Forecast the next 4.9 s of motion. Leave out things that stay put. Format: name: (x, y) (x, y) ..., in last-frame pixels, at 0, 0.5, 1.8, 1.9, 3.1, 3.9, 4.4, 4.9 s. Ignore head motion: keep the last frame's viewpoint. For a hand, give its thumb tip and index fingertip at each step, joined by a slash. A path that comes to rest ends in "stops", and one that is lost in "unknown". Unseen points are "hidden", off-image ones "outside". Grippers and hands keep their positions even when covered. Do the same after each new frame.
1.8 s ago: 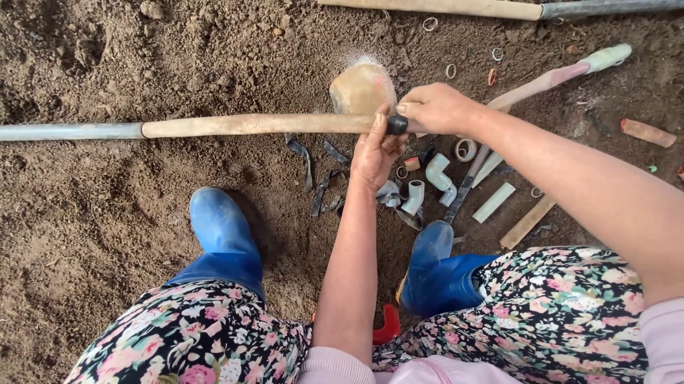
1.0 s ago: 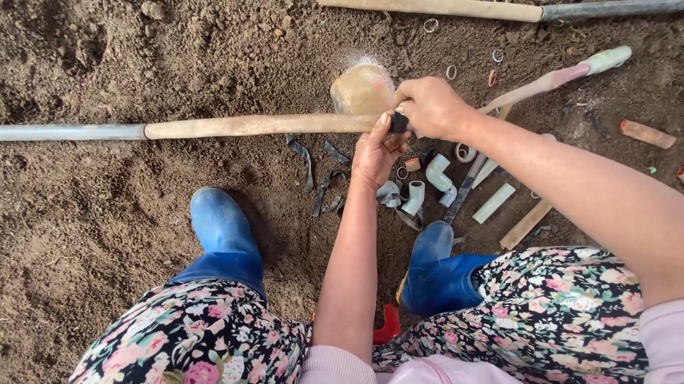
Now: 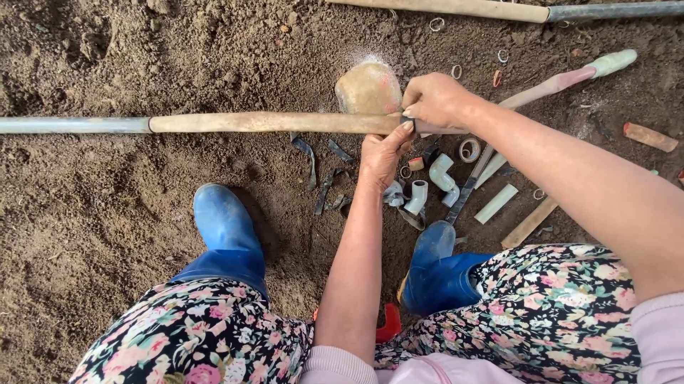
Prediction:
tan hose joined to a gray pipe: (208, 123) (194, 127) (189, 129) (187, 131) (184, 129) (191, 120) stops
pink hose with a pale green end: (528, 96) (509, 97) (493, 102) (498, 103) (509, 91) (508, 95) (509, 90) (517, 92)
long black rubber strip: (407, 122) (388, 117) (389, 113) (386, 115) (378, 145) (395, 114) (395, 110) (402, 108)
left hand: (413, 124)/(406, 121) (394, 121)/(388, 116) (388, 119)/(378, 119) (387, 120)/(380, 118) (393, 113)/(380, 111) (365, 134)/(362, 127) (425, 197)/(427, 193) (402, 166)/(398, 161)
right hand: (404, 114)/(400, 107) (426, 128)/(414, 137) (402, 237)/(396, 236) (394, 241)/(398, 234) (394, 135)/(385, 105) (396, 127)/(393, 116) (396, 125)/(393, 112) (404, 122)/(401, 110)

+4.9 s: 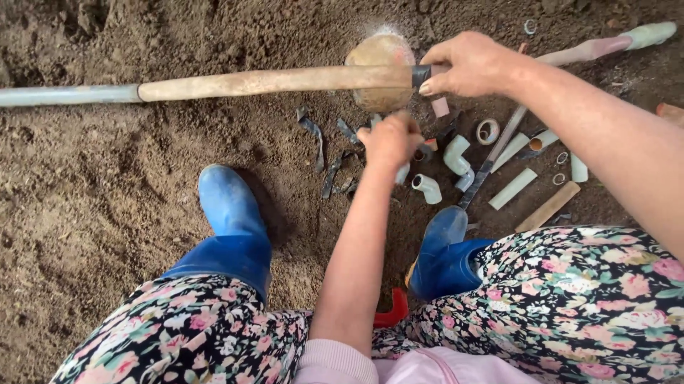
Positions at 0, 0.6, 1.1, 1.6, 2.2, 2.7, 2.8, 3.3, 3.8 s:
tan hose joined to a gray pipe: (203, 86) (202, 91) (197, 92) (188, 95) (192, 99) (192, 101) stops
pink hose with a pale green end: (550, 60) (555, 63) (555, 63) (544, 61) (553, 66) (556, 68) (557, 70) (562, 70) (554, 68)
long black rubber strip: (421, 77) (421, 83) (420, 81) (411, 89) (418, 87) (418, 91) (419, 91) (419, 97) (415, 97)
left hand: (418, 138)/(414, 134) (407, 111)/(403, 92) (429, 103)/(419, 79) (396, 88)/(399, 86) (408, 109)/(404, 108) (418, 106)/(422, 106) (414, 105)/(417, 106) (419, 109)/(415, 116) (424, 109)/(424, 103)
right hand: (423, 92)/(420, 79) (423, 93)/(419, 84) (422, 94)/(417, 89) (413, 94)/(414, 89) (420, 98)/(416, 94) (420, 105)/(418, 97) (421, 102)/(418, 94) (418, 105)/(414, 93) (418, 109)/(413, 97)

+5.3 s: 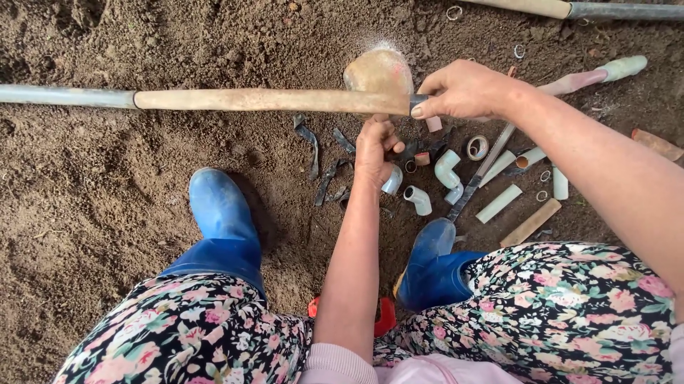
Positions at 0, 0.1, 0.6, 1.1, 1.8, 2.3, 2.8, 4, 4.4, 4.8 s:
tan hose joined to a gray pipe: (198, 100) (197, 100) (197, 99) (197, 101) (193, 102) (196, 102) (197, 97) (202, 109) (202, 117) (205, 115)
long black rubber strip: (416, 102) (416, 103) (416, 102) (415, 104) (414, 106) (416, 107) (418, 100) (419, 117) (415, 82) (418, 88)
left hand: (391, 125)/(386, 115) (396, 131)/(390, 116) (390, 119)/(386, 118) (399, 123)/(395, 116) (411, 110)/(416, 117) (415, 115)/(416, 117) (420, 114)/(422, 123) (421, 90)/(419, 110) (393, 33)/(377, 17) (406, 143)/(405, 145)
right hand: (411, 115)/(415, 113) (413, 116)/(416, 112) (411, 115)/(417, 113) (413, 116)/(416, 112) (411, 115)/(411, 104) (415, 116)/(418, 104) (413, 110)/(413, 91) (404, 116)/(408, 121) (411, 114)/(426, 124) (418, 108)/(426, 118)

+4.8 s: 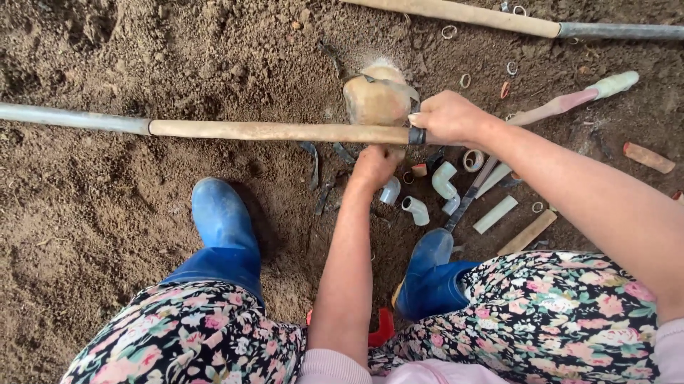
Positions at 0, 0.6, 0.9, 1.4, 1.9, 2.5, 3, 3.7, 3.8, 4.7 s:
tan hose joined to a gray pipe: (207, 129) (203, 139) (203, 137) (203, 133) (201, 131) (202, 119) (202, 119) (198, 105) (202, 103) (203, 113)
pink hose with a pale green end: (532, 115) (532, 114) (536, 110) (532, 110) (530, 107) (529, 103) (526, 104) (512, 110) (512, 110) (514, 127)
long black rubber strip: (413, 101) (398, 100) (396, 98) (391, 99) (386, 100) (383, 97) (384, 103) (365, 102) (360, 103) (351, 114)
left hand: (401, 154)/(401, 155) (420, 134)/(412, 105) (418, 131)/(413, 105) (407, 131)/(411, 127) (409, 132)/(413, 122) (405, 137)/(405, 132) (409, 130)/(402, 141) (392, 129)/(386, 141) (386, 129)/(381, 140) (363, 126)/(365, 143)
right hand: (412, 120)/(420, 130) (408, 128)/(416, 128) (409, 127)/(429, 128) (408, 124)/(421, 123) (408, 144)/(412, 123) (409, 132)/(408, 117) (420, 135)/(416, 121) (399, 125)/(397, 116) (397, 126)/(395, 118) (406, 154)/(408, 145)

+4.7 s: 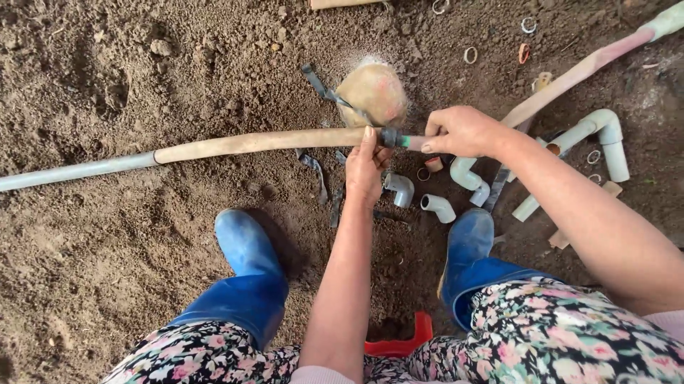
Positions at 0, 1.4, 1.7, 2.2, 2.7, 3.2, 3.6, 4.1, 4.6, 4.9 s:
tan hose joined to a gray pipe: (203, 148) (165, 181) (168, 185) (149, 168) stops
pink hose with a pale green end: (543, 96) (556, 164) stops
long black rubber strip: (361, 114) (360, 90) (364, 83) (427, 86) (406, 80) (343, 69) (414, 82) (417, 97) (397, 117) (375, 116)
short green tube: (405, 141) (402, 116) (400, 103) (483, 74) (431, 83) (387, 175) (384, 192) stops
left hand: (369, 126)/(377, 143) (373, 114)/(377, 126) (357, 109)/(366, 119) (332, 116)/(345, 124) (406, 102)/(403, 100) (338, 99)/(333, 92) (390, 142)/(394, 130) (380, 137)/(382, 143) (392, 107)/(393, 116) (347, 85)/(352, 91)
right hand: (423, 147)/(427, 136) (403, 130)/(419, 116) (406, 121)/(419, 103) (491, 81)/(490, 88) (441, 101)/(442, 107) (396, 178)/(397, 176) (427, 123)/(422, 116) (416, 108)/(424, 131) (401, 121)/(405, 125) (395, 146)/(390, 142)

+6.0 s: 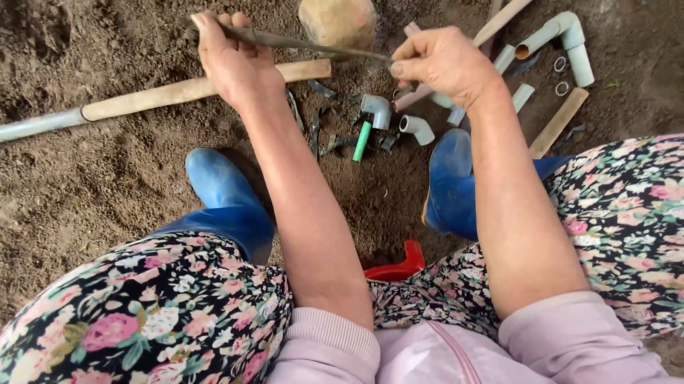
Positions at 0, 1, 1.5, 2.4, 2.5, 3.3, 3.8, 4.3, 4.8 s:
long black rubber strip: (305, 46) (368, 24) outside outside outside outside hidden hidden hidden
left hand: (194, 10)/(209, 4) (362, 13)/(381, 34) outside outside outside outside outside unknown
right hand: (390, 71)/(389, 70) (380, 36)/(376, 32) outside unknown

